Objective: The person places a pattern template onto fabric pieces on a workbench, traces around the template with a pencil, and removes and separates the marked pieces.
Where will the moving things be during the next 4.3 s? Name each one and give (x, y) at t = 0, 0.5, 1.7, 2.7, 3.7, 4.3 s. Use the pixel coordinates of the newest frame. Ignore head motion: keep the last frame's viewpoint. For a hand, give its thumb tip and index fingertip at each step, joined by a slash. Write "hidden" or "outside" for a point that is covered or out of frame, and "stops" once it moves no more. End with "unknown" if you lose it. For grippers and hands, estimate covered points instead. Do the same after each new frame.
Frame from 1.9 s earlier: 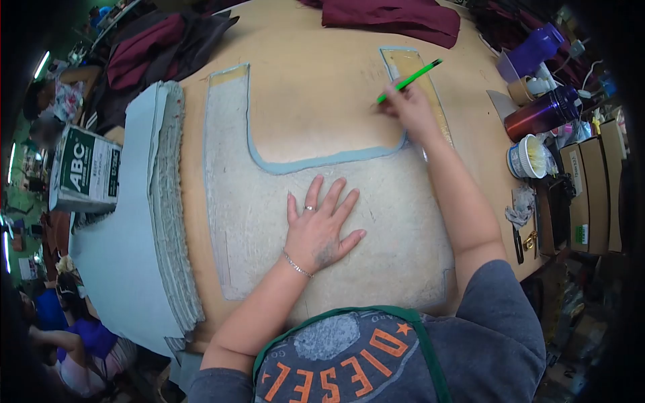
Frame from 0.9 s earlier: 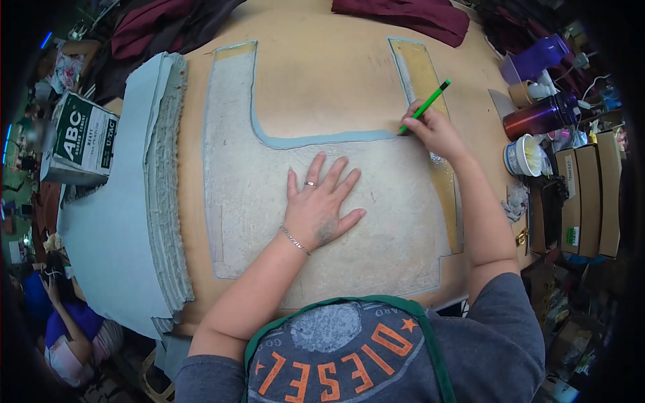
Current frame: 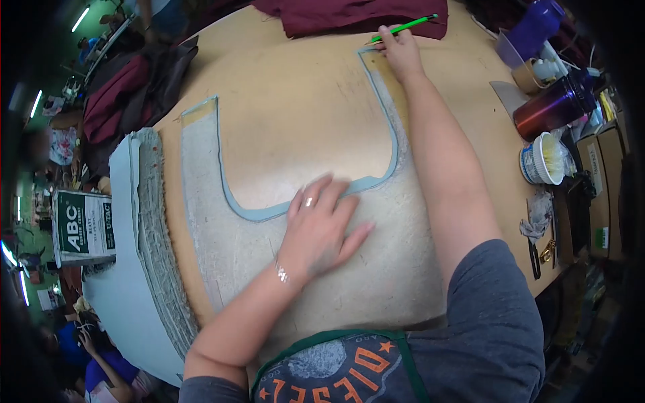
green pencil: (403, 27) (376, 30) (447, 56) (488, 164) (498, 194) (497, 194)
left hand: (368, 231)/(355, 198) (400, 95)/(383, 64) (411, 108)/(385, 68) (441, 180)/(428, 134) (458, 252)/(453, 190) (457, 252)/(453, 190)
right hand: (379, 27)/(381, 31) (365, 31)/(374, 31) (424, 64)/(430, 63) (465, 154)/(468, 152) (477, 198)/(480, 193) (477, 198)/(481, 194)

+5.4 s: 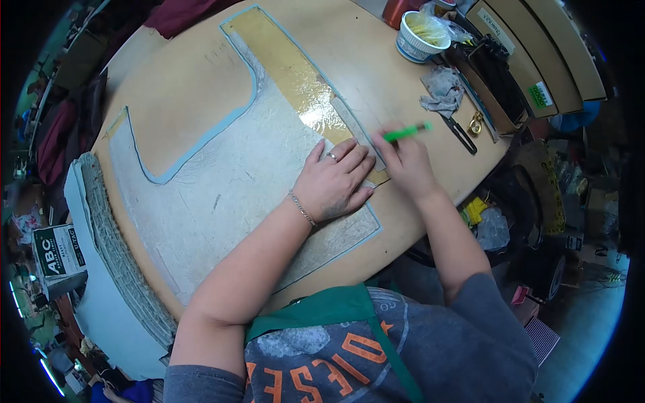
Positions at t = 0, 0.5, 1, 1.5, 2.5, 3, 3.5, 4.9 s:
green pencil: (404, 133) (414, 154) (414, 124) (370, 118) (401, 111) (361, 88) stops
U-shaped pattern template with yellow tape: (247, 181) (247, 181) (247, 181) (241, 202) (273, 202) (272, 202) (272, 212) (240, 228)
light blue U-shaped fabric piece: (207, 138) (207, 138) (207, 138) (207, 138) (154, 241) (130, 301) (151, 381) (219, 385)
left hand: (367, 188)/(369, 159) (366, 191)/(367, 159) (183, 241)/(164, 228) (166, 274)/(151, 270) (170, 274)/(148, 271) (96, 314)/(93, 283) outside (137, 335)/(136, 335)
right hand: (377, 137)/(382, 134) (385, 155)/(389, 153) (404, 151)/(400, 148) (366, 139)/(374, 136) (392, 132)/(407, 120) (360, 105)/(372, 99) (361, 104)/(373, 100) (359, 108)/(370, 105)

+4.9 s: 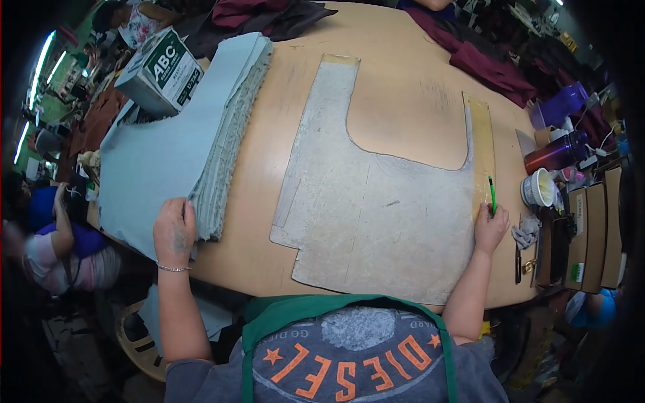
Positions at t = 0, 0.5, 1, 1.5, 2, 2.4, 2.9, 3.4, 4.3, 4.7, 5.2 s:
green pencil: (493, 196) (493, 197) (493, 197) (494, 197) (477, 185) (172, 146) (306, 97) (506, 234) (478, 247) (537, 92) (554, 131)
light blue U-shaped fabric piece: (166, 161) (164, 160) (168, 155) (158, 161) (135, 163) (141, 177) (213, 160) (388, 218) (382, 217) (399, 90) (384, 73)
left hand: (188, 203)/(184, 202) (183, 200)/(180, 203) (184, 199)/(171, 207) (177, 193)/(171, 199) (148, 187)/(146, 194) (183, 201)/(180, 201) (149, 197)/(135, 196) (188, 202)/(173, 196) (284, 231)/(280, 227) (268, 23)/(282, 26) (220, 44)/(242, 36)
right hand: (485, 205)/(491, 208) (485, 206)/(490, 207) (485, 205)/(490, 207) (485, 205)/(490, 208) (466, 189)/(470, 192) (169, 174)/(182, 180) (275, 137)/(272, 131) (502, 242)/(495, 237) (468, 260)/(470, 254) (518, 96)/(514, 95) (528, 138)/(527, 131)

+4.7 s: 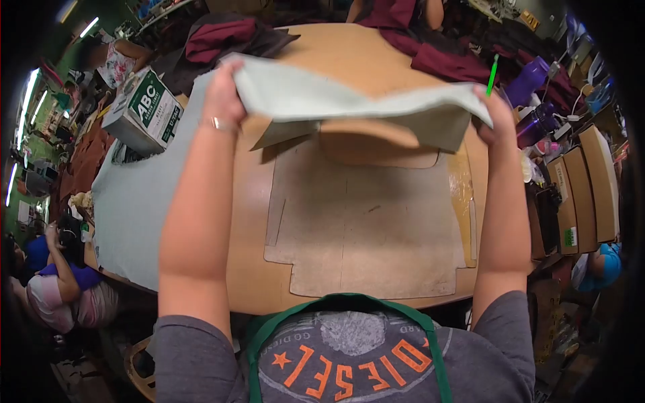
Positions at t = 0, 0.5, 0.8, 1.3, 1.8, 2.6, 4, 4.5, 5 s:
green pencil: (492, 77) (513, 109) (473, 216) (486, 201) (393, 207) (392, 206) hidden hidden (486, 224)
light blue U-shaped fabric piece: (363, 103) (344, 90) (363, 201) (375, 215) (383, 208) (374, 215) (383, 216) (384, 215) (373, 222)
left hand: (238, 59)/(250, 60) (199, 83)/(216, 73) (272, 219)/(283, 214) (258, 174)/(281, 188) (320, 83)/(322, 78) (286, 91)/(276, 96) (302, 197)/(283, 176) (300, 218)/(276, 197) (282, 216)/(266, 203)
right hand: (475, 85)/(470, 85) (489, 122)/(487, 115) (460, 231)/(460, 225) (471, 214)/(481, 214) (406, 211)/(410, 214) (405, 213)/(409, 211) unknown

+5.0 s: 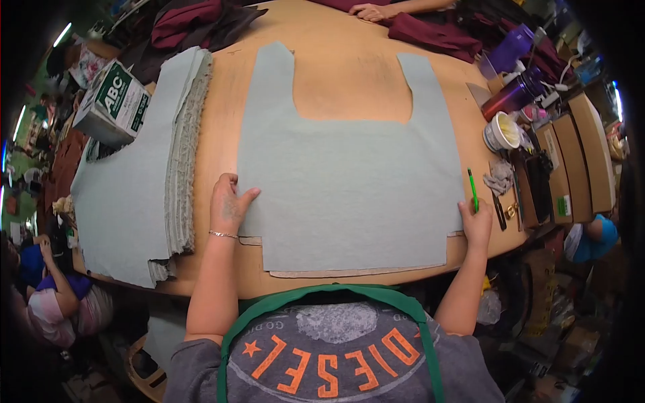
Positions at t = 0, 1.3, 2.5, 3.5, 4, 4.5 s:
green pencil: (474, 190) (480, 146) (579, 258) (573, 251) (587, 251) (581, 278)
U-shaped pattern template with yellow tape: (348, 273) (462, 132) (529, 146) (531, 149) (533, 126) (527, 141)
light blue U-shaped fabric piece: (351, 191) (347, 202) (335, 195) (338, 196) (337, 110) (337, 110)
left hand: (254, 192)/(237, 180) (276, 181)/(256, 152) (371, 252)/(374, 207) (379, 250)/(383, 209) (423, 211)/(424, 174) (427, 152)/(422, 123)
right hand: (464, 204)/(474, 202) (468, 158)/(461, 159) (572, 228)/(574, 222) (562, 219)/(562, 214) (582, 214)/(582, 208) (574, 244)/(577, 236)

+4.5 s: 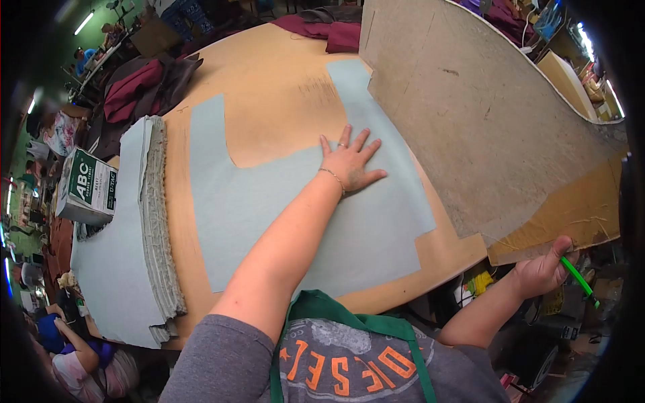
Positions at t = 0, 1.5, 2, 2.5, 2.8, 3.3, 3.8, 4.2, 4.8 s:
green pencil: (579, 279) (423, 162) (397, 149) (400, 155) (412, 163) (407, 156) (409, 153) (413, 140) (401, 153)
U-shaped pattern template with yellow tape: (489, 141) (284, 232) (290, 219) (296, 219) (295, 226) (291, 220) (289, 218) (290, 216) (298, 217)
left hand: (385, 173)/(375, 142) (185, 245)/(180, 230) (205, 234)/(192, 223) (207, 236)/(187, 228) (213, 245)/(195, 236) (206, 231)/(196, 220) (205, 232)/(189, 216) stops
right hand: (566, 243)/(571, 230) (411, 176)/(415, 176) (395, 165)/(402, 156) (395, 172)/(411, 163) (403, 184)/(418, 174) (402, 174)/(414, 166) (400, 171)/(411, 164) (413, 166)/(416, 160) (398, 174)/(404, 161)

